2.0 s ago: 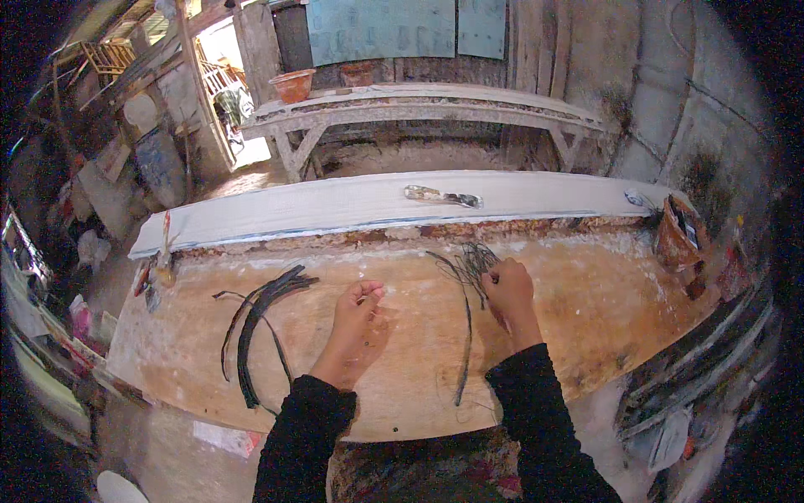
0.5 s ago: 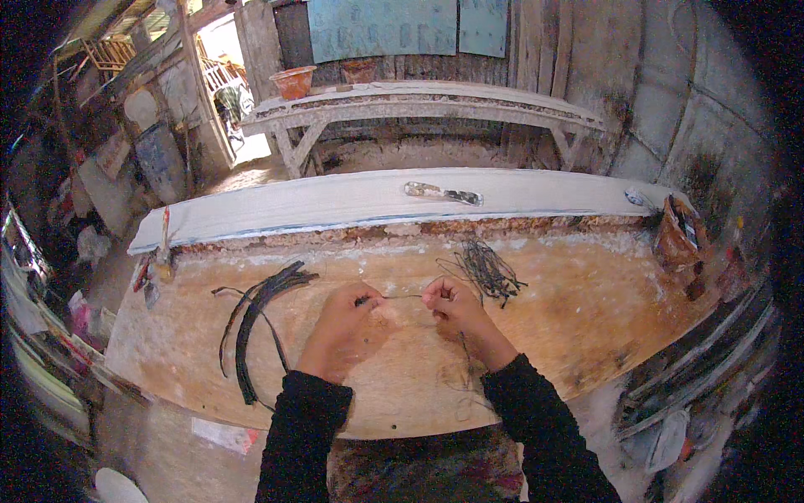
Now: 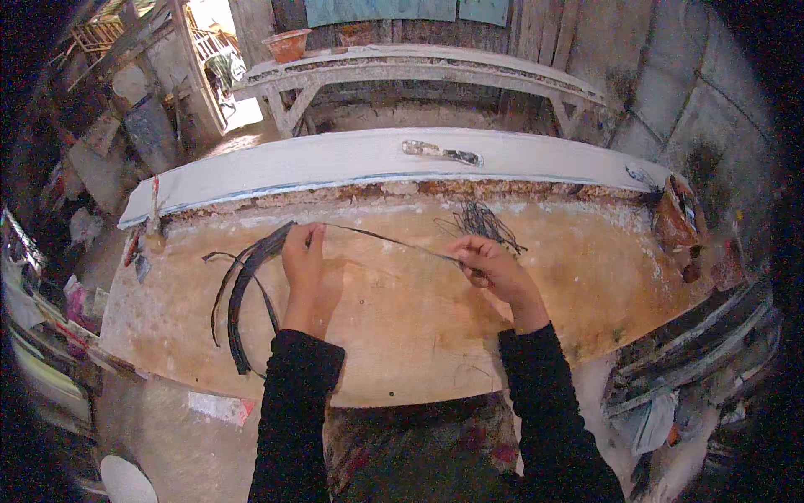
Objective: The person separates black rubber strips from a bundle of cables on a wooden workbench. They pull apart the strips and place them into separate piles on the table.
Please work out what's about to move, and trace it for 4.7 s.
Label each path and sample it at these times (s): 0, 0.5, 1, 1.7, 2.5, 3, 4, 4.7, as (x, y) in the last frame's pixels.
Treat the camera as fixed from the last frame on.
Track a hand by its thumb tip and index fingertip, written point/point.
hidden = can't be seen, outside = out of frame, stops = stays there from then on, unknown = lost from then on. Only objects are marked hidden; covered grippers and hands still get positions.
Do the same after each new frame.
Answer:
black rubber strip: (389, 240) (350, 202) (350, 189) (357, 186) (368, 200) (424, 261) (454, 275) (396, 212)
left hand: (318, 228)/(318, 228) (297, 226)/(300, 224) (310, 229)/(307, 231) (319, 237)/(314, 228) (329, 231)/(330, 228) (366, 242)/(372, 247) (394, 273)/(395, 267) (399, 263)/(405, 266)
right hand: (458, 255)/(453, 259) (384, 305)/(373, 289) (497, 390)/(475, 363) (553, 357)/(553, 352) (632, 281)/(635, 260) (470, 264)/(465, 221) (554, 314)/(535, 317) (414, 263)/(412, 265)

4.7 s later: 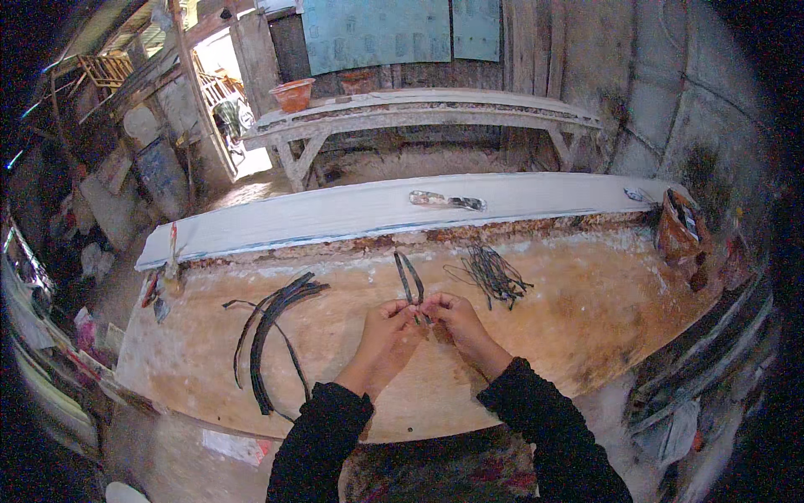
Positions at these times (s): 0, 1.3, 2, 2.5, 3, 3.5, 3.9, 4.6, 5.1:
black rubber strip: (404, 262) (408, 247) (416, 245) (414, 250) (437, 260) (432, 255) (450, 299) (398, 263) (382, 273)
left hand: (410, 309)/(415, 312) (406, 306)/(409, 302) (410, 309)/(407, 305) (411, 311)/(410, 312) (420, 321)/(419, 311) (417, 322)/(416, 315) (421, 333)/(420, 329) (405, 310)/(406, 311) (402, 310)/(404, 308)
right hand: (423, 309)/(422, 310) (419, 309)/(415, 304) (420, 308)/(418, 310) (418, 311)/(421, 314) (420, 311)/(427, 312) (419, 308)/(426, 303) (468, 270)/(465, 265) (426, 310)/(427, 300) (415, 333)/(410, 311)

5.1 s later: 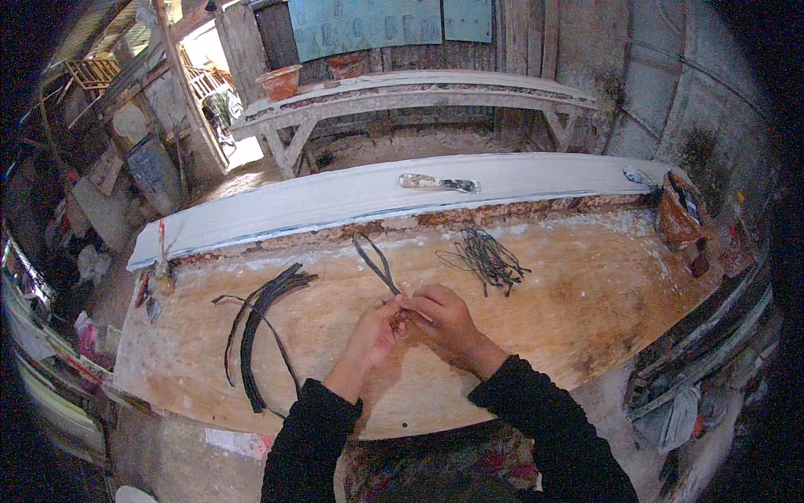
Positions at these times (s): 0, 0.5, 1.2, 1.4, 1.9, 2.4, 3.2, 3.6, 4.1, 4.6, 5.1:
black rubber strip: (373, 260) (367, 262) (356, 260) (367, 264) (355, 278) (363, 271) (360, 278) (371, 263) (408, 260) (410, 258) (419, 261)
right hand: (409, 323)/(403, 301) (410, 316)/(409, 309) (411, 300)/(409, 298) (411, 302)/(407, 302) (416, 301)/(401, 291) (411, 301)/(408, 296) (408, 304)/(404, 300) (407, 301)/(405, 309) (414, 295)/(412, 303) (411, 302)/(408, 297) (412, 306)/(410, 301)

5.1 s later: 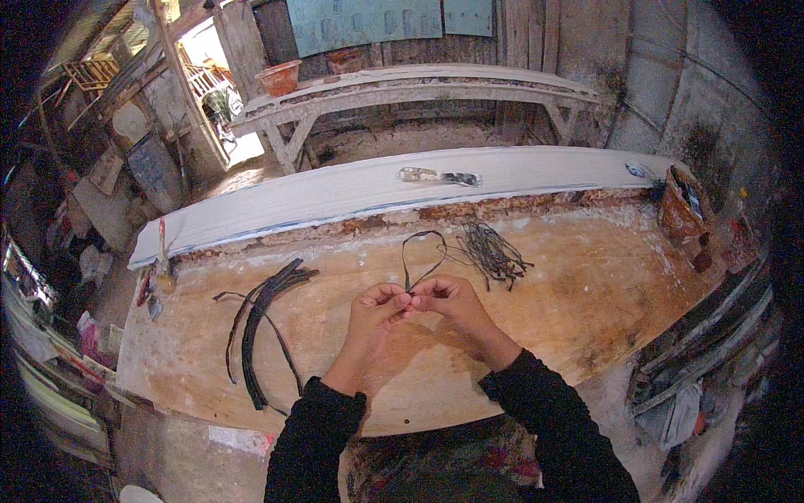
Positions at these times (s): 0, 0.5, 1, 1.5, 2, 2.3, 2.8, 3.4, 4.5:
black rubber strip: (422, 255) (424, 264) (431, 253) (410, 294) (421, 276) (429, 266) (408, 281) (409, 294) (408, 310)
left hand: (403, 295)/(403, 292) (397, 295)/(395, 292) (403, 296)/(395, 284) (409, 301)/(391, 287) (406, 301)/(386, 280) (405, 300)/(386, 278) (403, 295)/(392, 283) (408, 298)/(407, 289) (397, 294)/(395, 296)

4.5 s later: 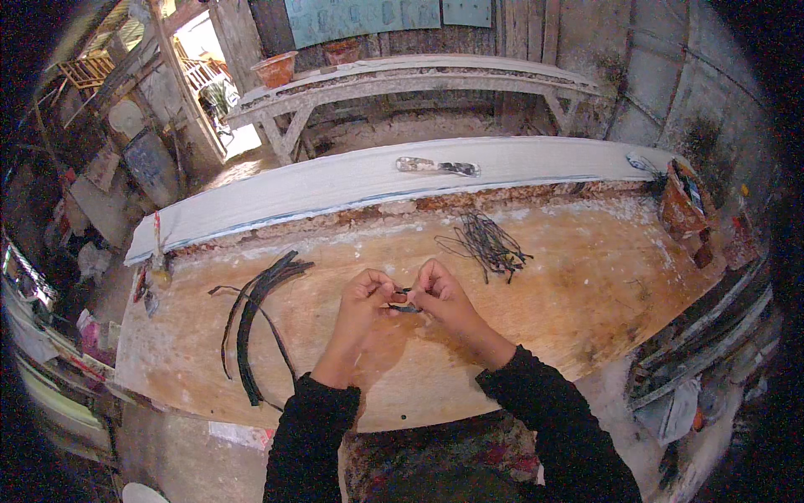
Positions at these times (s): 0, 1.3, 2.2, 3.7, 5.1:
black rubber strip: (403, 299) (409, 271) (407, 269) (380, 293) (387, 290)
left hand: (391, 283)/(390, 285) (387, 275)/(381, 281) (380, 276)/(375, 281) (364, 265)/(357, 267) (366, 267)/(364, 269)
right hand: (411, 291)/(420, 286) (443, 258)/(431, 247) (437, 263)/(438, 258) (403, 318)/(403, 313) (404, 316)/(402, 311)

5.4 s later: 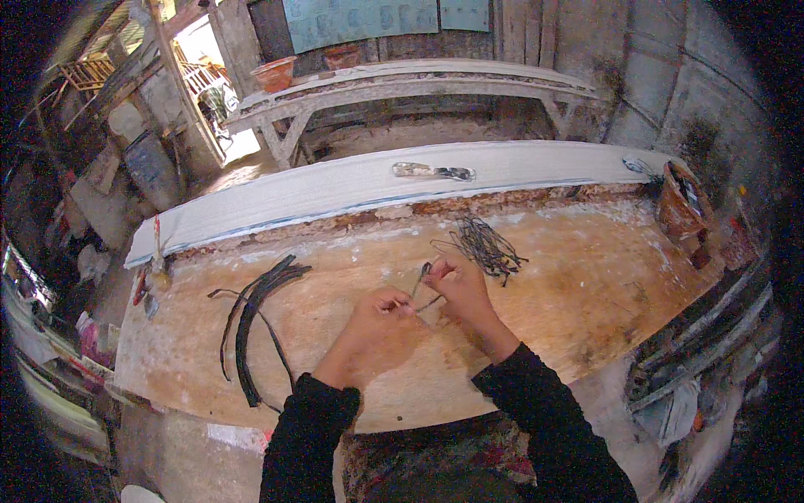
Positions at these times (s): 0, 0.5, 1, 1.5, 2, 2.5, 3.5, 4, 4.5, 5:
black rubber strip: (422, 288) (404, 274) (393, 288) (428, 288) (379, 300) (409, 287) (397, 273) (370, 301) (396, 313) (442, 292)
left hand: (415, 310)/(412, 309) (377, 282)/(374, 281) (379, 283)/(377, 283) (414, 314)/(408, 314) (367, 276)/(365, 276) (397, 295)/(396, 293) (368, 276)/(361, 279) (361, 275)/(358, 276) (388, 286)/(383, 288) (432, 323)/(430, 323)
right hand: (429, 280)/(435, 278) (433, 275)/(434, 270) (409, 307)/(415, 304) (440, 264)/(443, 258) (396, 323)/(395, 318) (423, 286)/(430, 282) (427, 272)/(432, 271) (403, 330)/(390, 334) (406, 342)/(410, 336) (448, 257)/(453, 255)

